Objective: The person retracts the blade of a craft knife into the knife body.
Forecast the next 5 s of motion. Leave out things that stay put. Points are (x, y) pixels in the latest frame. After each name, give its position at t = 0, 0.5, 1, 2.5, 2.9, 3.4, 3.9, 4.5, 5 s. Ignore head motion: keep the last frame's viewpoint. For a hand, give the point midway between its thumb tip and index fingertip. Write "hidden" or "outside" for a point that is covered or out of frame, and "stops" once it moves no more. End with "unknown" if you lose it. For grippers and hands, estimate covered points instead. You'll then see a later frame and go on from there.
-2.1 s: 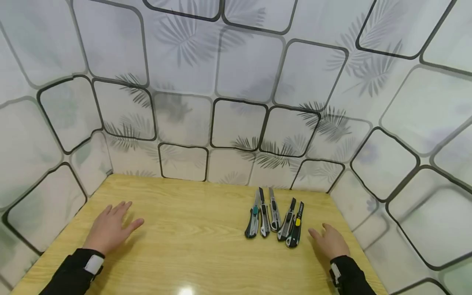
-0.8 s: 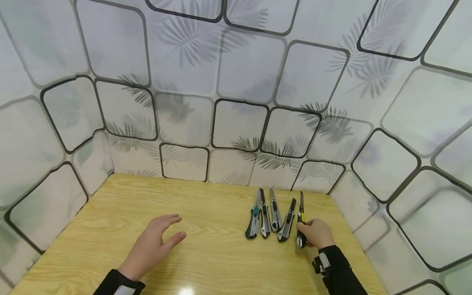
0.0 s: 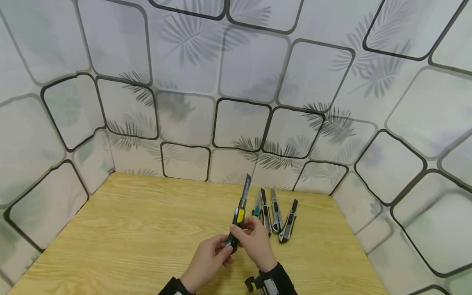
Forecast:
black craft knife with yellow slider: (237, 225) (240, 228) (240, 229) (232, 228) (231, 228) (228, 230) (205, 212) (194, 203) (192, 207)
left hand: (234, 243) (235, 250) (236, 250) (231, 246) (231, 242) (230, 244) (205, 228) (194, 218) (202, 217)
right hand: (237, 221) (241, 215) (240, 215) (229, 225) (230, 224) (229, 226) (227, 228) (227, 230) (289, 216)

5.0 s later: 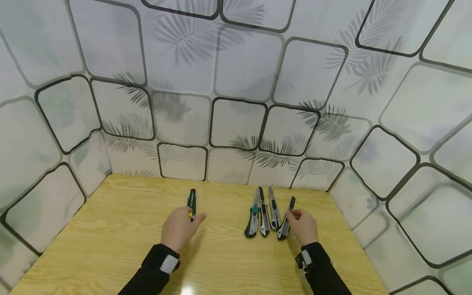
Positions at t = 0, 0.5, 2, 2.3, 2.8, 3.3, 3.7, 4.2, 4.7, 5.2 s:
silver and black craft knife: (285, 223) (286, 223) (236, 223) (231, 224) (234, 226) (233, 228) (232, 227) (229, 227) (225, 224) (224, 224)
left hand: (200, 216) (228, 246) (233, 243) (232, 247) (233, 253) (233, 253) (232, 251) (229, 247) (226, 246) (224, 243)
right hand: (287, 213) (296, 221) (237, 216) (232, 215) (234, 213) (233, 216) (231, 216) (228, 218) (224, 221) (221, 228)

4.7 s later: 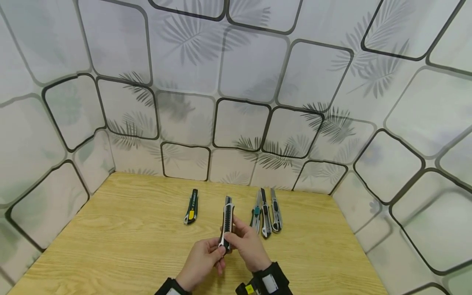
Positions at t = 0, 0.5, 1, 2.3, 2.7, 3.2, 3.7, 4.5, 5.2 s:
silver and black craft knife: (227, 225) (226, 224) (226, 228) (217, 205) stops
silver craft knife with rounded end: (276, 213) (276, 213) (276, 213) (276, 213) (276, 212) (276, 211) (251, 213) (245, 227) (246, 227)
left hand: (228, 246) (226, 243) (227, 245) (216, 216) (214, 214) (216, 218) (239, 235) (240, 251) (240, 250)
right hand: (227, 222) (223, 229) (225, 230) (286, 213) (278, 217) (280, 223) (249, 216) (249, 210) (247, 210)

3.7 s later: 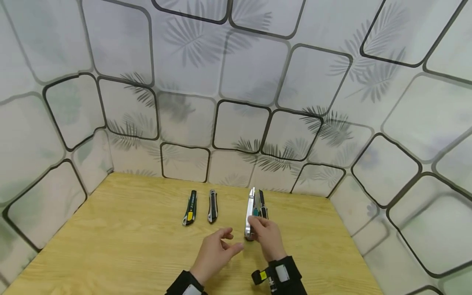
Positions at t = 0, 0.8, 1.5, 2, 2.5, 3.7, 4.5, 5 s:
silver craft knife with rounded end: (250, 215) (245, 228) (245, 228) (242, 228) (235, 223) (234, 211) (230, 209) (230, 209)
silver and black craft knife: (264, 211) (264, 211) (264, 211) (264, 211) (264, 211) (264, 211) (264, 211) (267, 220)
left hand: (238, 237) (239, 252) (239, 252) (239, 246) (235, 242) stops
right hand: (248, 217) (248, 212) (246, 212) (243, 211) (232, 217) (231, 210) (241, 206) (268, 220)

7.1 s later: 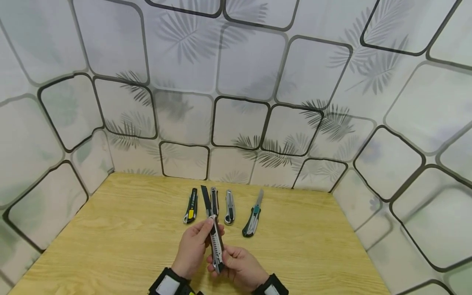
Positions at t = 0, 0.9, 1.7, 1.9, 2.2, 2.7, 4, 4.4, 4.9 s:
silver and black craft knife: (215, 238) (227, 232) (240, 221) (251, 209) (252, 205) (243, 204) stops
teal and black craft knife: (254, 219) (254, 219) (254, 219) (254, 219) (254, 219) (254, 219) (259, 226) (260, 232) (215, 244)
left hand: (215, 219) (230, 230) (226, 226) (227, 229) (228, 230) (229, 231) (230, 232) (229, 231) (211, 220)
right hand: (215, 251) (226, 240) (235, 227) (248, 214) (251, 206) (244, 206) (257, 223) (253, 223) (220, 236)

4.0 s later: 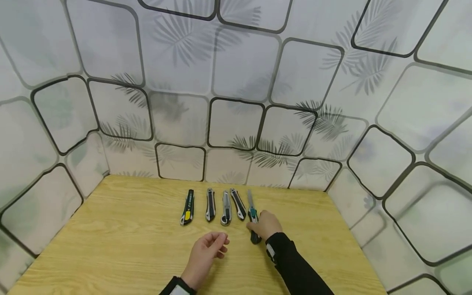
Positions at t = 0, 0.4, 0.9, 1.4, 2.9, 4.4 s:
teal and black craft knife: (254, 221) (253, 225) (210, 236) (208, 235) (214, 226) (251, 208)
left hand: (227, 232) (226, 231) (208, 220) (202, 216) (219, 222) (227, 235)
right hand: (254, 223) (249, 223) (216, 236) (214, 244) (219, 238) (249, 220)

